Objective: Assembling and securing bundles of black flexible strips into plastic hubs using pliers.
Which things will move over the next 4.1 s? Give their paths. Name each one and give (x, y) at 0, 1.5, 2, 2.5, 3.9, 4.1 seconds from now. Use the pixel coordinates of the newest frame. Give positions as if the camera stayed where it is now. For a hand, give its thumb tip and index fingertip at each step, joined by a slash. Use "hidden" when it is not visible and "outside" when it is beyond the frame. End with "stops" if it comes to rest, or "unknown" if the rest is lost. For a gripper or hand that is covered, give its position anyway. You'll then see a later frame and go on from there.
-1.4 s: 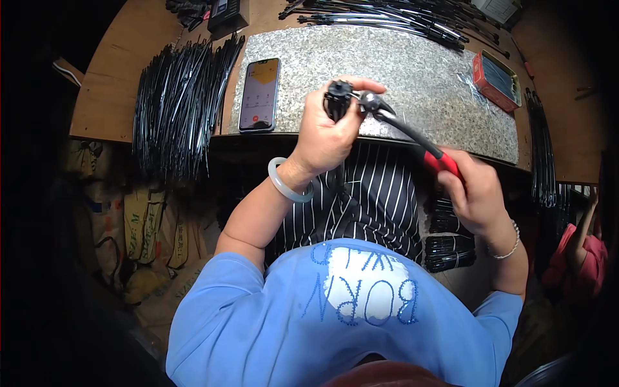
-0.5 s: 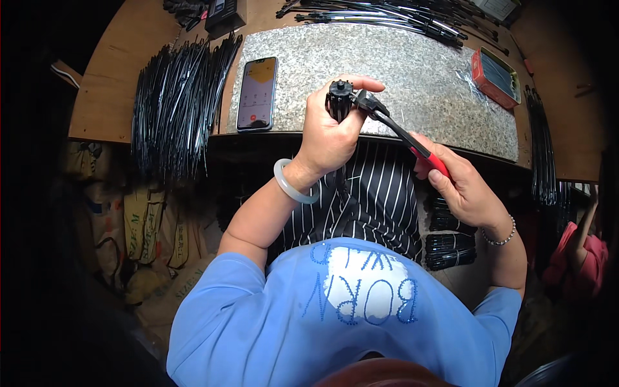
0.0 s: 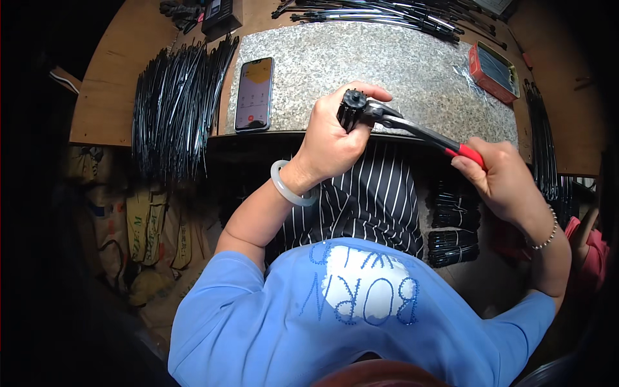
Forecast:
red-handled pliers: (430, 135) (487, 111) stops
black umbrella frame with hub and ribs: (349, 118) (371, 22) (402, 27) (393, 36) stops
left hand: (368, 117)/(389, 99) (387, 31)/outside (409, 17)/outside (420, 14)/outside (403, 24)/outside (404, 27)/outside
right hand: (454, 165)/(461, 163) (402, 70)/(433, 33) (409, 43)/(409, 15) (409, 47)/(410, 24) (402, 70)/(412, 46) (398, 70)/(412, 39)

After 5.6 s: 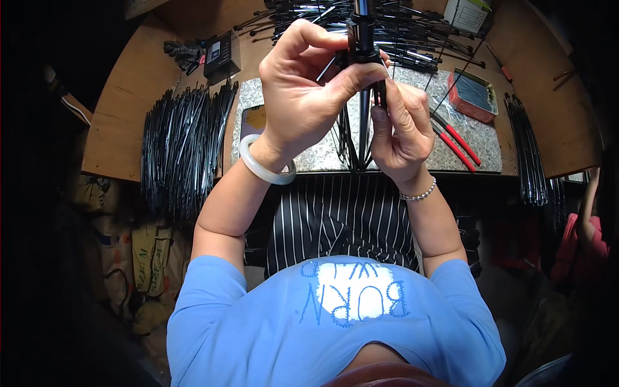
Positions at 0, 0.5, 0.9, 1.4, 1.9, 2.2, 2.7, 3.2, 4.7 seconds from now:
red-handled pliers: (448, 134) (448, 134) hidden hidden hidden hidden hidden hidden (439, 120)
black umbrella frame with hub and ribs: (364, 87) (361, 81) (363, 88) (365, 77) (370, 76) (364, 75) (360, 76) (357, 78) (304, 160)
left hand: (375, 79)/(347, 43) (384, 71)/(362, 25) (303, 69)/(203, 7) (362, 92)/(373, 41) (383, 85)/(388, 36) (380, 78)/(369, 17) (384, 74)/(369, 18) (381, 70)/(362, 16) (325, 144)/(336, 128)
right hand: (371, 106)/(376, 76) (357, 100)/(376, 62) (369, 103)/(363, 59) (375, 104)/(371, 81) (374, 109)/(378, 96) (368, 104)/(370, 96) (361, 105)/(362, 92) (365, 112)/(374, 98) (456, 143)/(461, 134)

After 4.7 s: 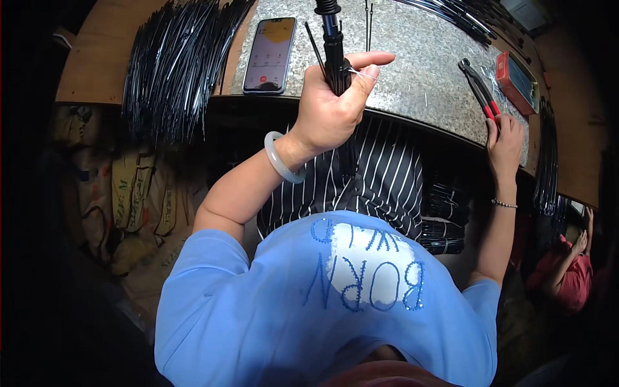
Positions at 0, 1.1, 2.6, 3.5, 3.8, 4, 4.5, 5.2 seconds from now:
red-handled pliers: (482, 93) (425, 110) (410, 126) (472, 99) stops
black umbrella frame with hub and ribs: (339, 87) (346, 87) (354, 91) (376, 81) (508, 118) (549, 157) hidden hidden
left hand: (373, 73)/(389, 59) (376, 78)/(395, 71) (385, 90)/(408, 80) (376, 29)/(394, 10) (391, 71)/(373, 28) (407, 112)/(405, 71) (371, 111)/(376, 95) (199, 36)/(191, 34)
right hand: (492, 122)/(499, 116) (451, 150)/(461, 146) (427, 165)/(419, 137) (423, 157)/(435, 110) (491, 174)/(508, 152) (530, 180)/(545, 174) (527, 149)/(538, 138) (421, 157)/(424, 130)

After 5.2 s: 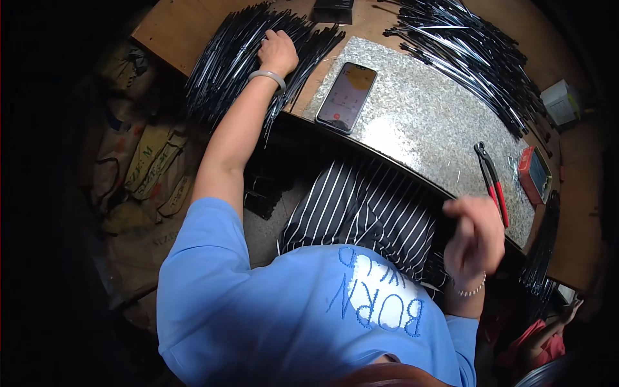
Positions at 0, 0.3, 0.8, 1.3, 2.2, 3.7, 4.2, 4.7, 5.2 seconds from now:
red-handled pliers: (493, 182) (493, 182) (493, 182) (493, 182) (501, 181) (528, 216) (515, 202) (507, 192) (528, 200)
small bunch of black ribs: hidden hidden hidden hidden hidden (491, 85) (491, 124) (430, 144) (475, 143)
left hand: (286, 47)/(279, 42) (324, 42)/(315, 21) unknown
right hand: (454, 219)/(460, 201) (460, 385)/(466, 350) (436, 282)/(455, 254) (479, 198)/(483, 178) (499, 194)/(510, 187) (478, 78)/(510, 37) (538, 85)/(516, 72) (495, 160)/(518, 157) (447, 188)/(444, 175)

